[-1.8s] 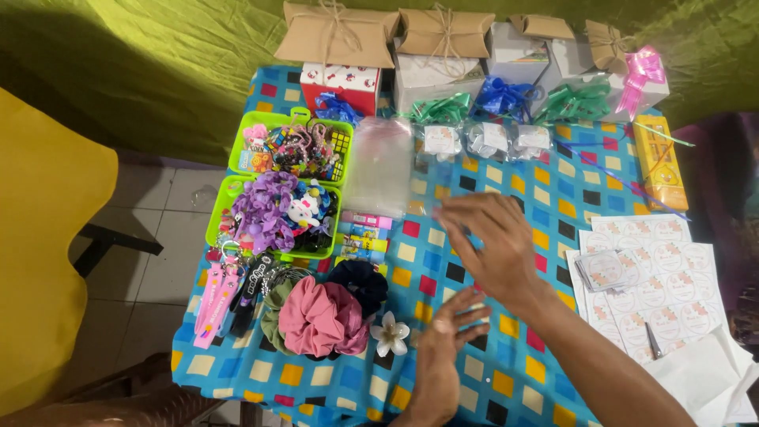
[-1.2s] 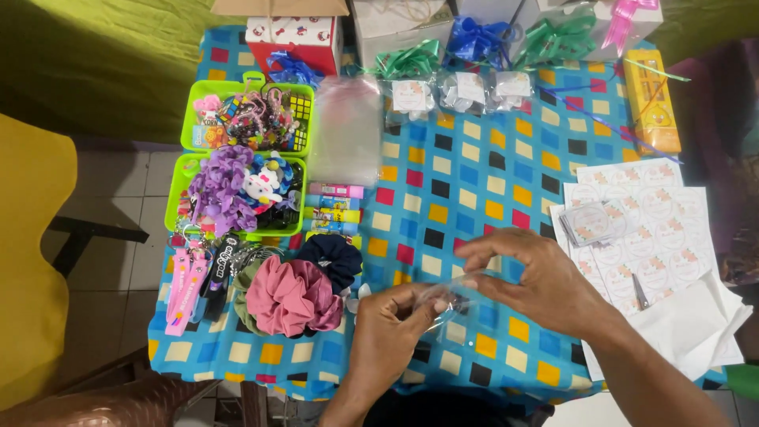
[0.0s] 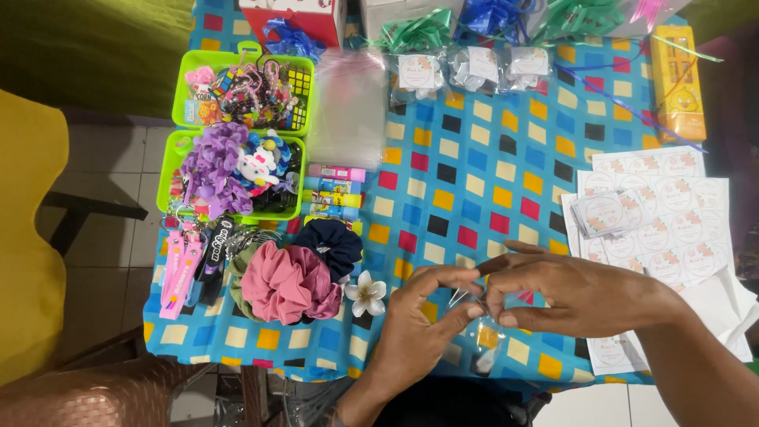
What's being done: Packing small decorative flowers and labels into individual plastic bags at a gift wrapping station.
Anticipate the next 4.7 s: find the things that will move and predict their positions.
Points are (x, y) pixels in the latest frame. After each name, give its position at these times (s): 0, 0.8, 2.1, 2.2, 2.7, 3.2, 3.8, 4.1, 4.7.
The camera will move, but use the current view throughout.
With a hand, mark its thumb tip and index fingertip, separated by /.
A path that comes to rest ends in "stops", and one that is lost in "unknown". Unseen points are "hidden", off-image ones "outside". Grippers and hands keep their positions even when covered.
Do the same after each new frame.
clear plastic bag: (477, 332) (398, 337) (453, 363) (451, 363) (453, 356) (474, 331) (481, 313) (483, 307) (488, 287)
white decorative flower: (366, 293) (425, 267) (481, 293) (486, 298) (485, 313) (499, 285) (473, 278) (477, 277) (486, 291)
left hand: (483, 307)/(476, 274) (382, 284)/(385, 279) (443, 283)/(438, 287) (445, 284)/(438, 284) (452, 279)/(454, 277) (452, 280)/(456, 232) (491, 293)/(481, 247) (491, 290)/(473, 234) (491, 319)/(467, 243)
right hand: (495, 320)/(501, 325) (434, 278)/(443, 267) (489, 286)/(466, 278) (491, 289)/(466, 286) (483, 315)/(466, 287) (499, 287)/(479, 267) (487, 289)/(478, 277) (492, 287)/(479, 279) (514, 270)/(503, 261)

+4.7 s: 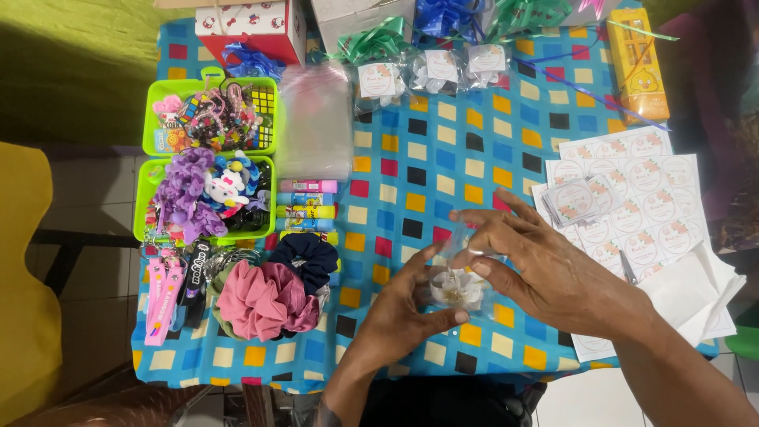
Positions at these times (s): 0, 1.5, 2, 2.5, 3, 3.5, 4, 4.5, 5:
clear plastic bag: (458, 285) (451, 252) (452, 253) (477, 286) (469, 274) (459, 272) (457, 270) stops
white decorative flower: (454, 289) (440, 267) (440, 269) (462, 297) (451, 290) (442, 291) (437, 287) (435, 280) (438, 278)
small white printed label: hidden (574, 196) (565, 207) (462, 252) (509, 236) (458, 284) (452, 284) (444, 283) (442, 293)
left hand: (465, 316)/(440, 242) (448, 281)/(433, 245) (447, 284)/(434, 244) (464, 315)/(464, 262) (456, 308)/(449, 254) (456, 307)/(444, 247) (458, 316)/(436, 241) (456, 306)/(436, 242) (453, 297)/(443, 248)
right hand: (475, 267)/(466, 259) (584, 199)/(593, 181) (582, 208)/(573, 192) (485, 254)/(473, 236) (533, 229)/(521, 222) (474, 273)/(453, 270) (467, 281)/(457, 275) (464, 280)/(452, 279) (489, 264)/(488, 244)

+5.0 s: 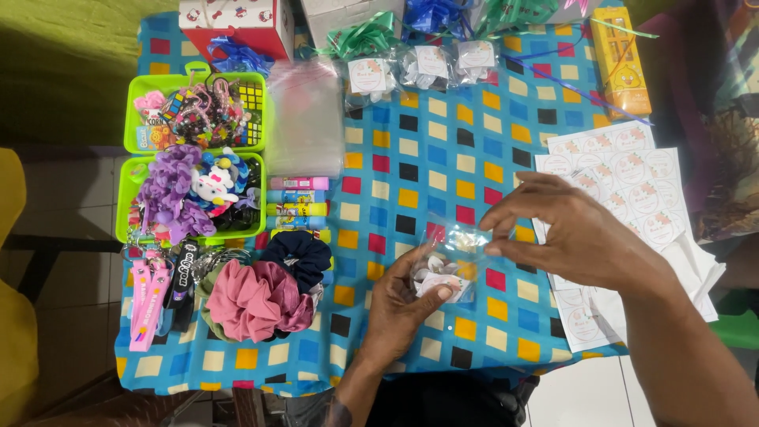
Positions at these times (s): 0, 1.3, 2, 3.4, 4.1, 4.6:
clear plastic bag: (448, 261) (436, 242) (443, 248) stops
white decorative flower: (434, 270) (432, 256) (442, 259) (441, 250) (449, 238) (449, 241)
small white printed label: (439, 286) (435, 271) (441, 274) (445, 251) stops
left hand: (450, 288)/(438, 241) (402, 244)/(394, 234) (413, 258)/(411, 241) (451, 268)/(437, 247) (449, 260)/(446, 250) (452, 262)/(448, 242)
right hand: (486, 255)/(484, 235) (469, 244)/(468, 228) (476, 253)/(477, 241) (452, 263)/(451, 220) (454, 261)/(449, 245) (455, 261)/(451, 250)

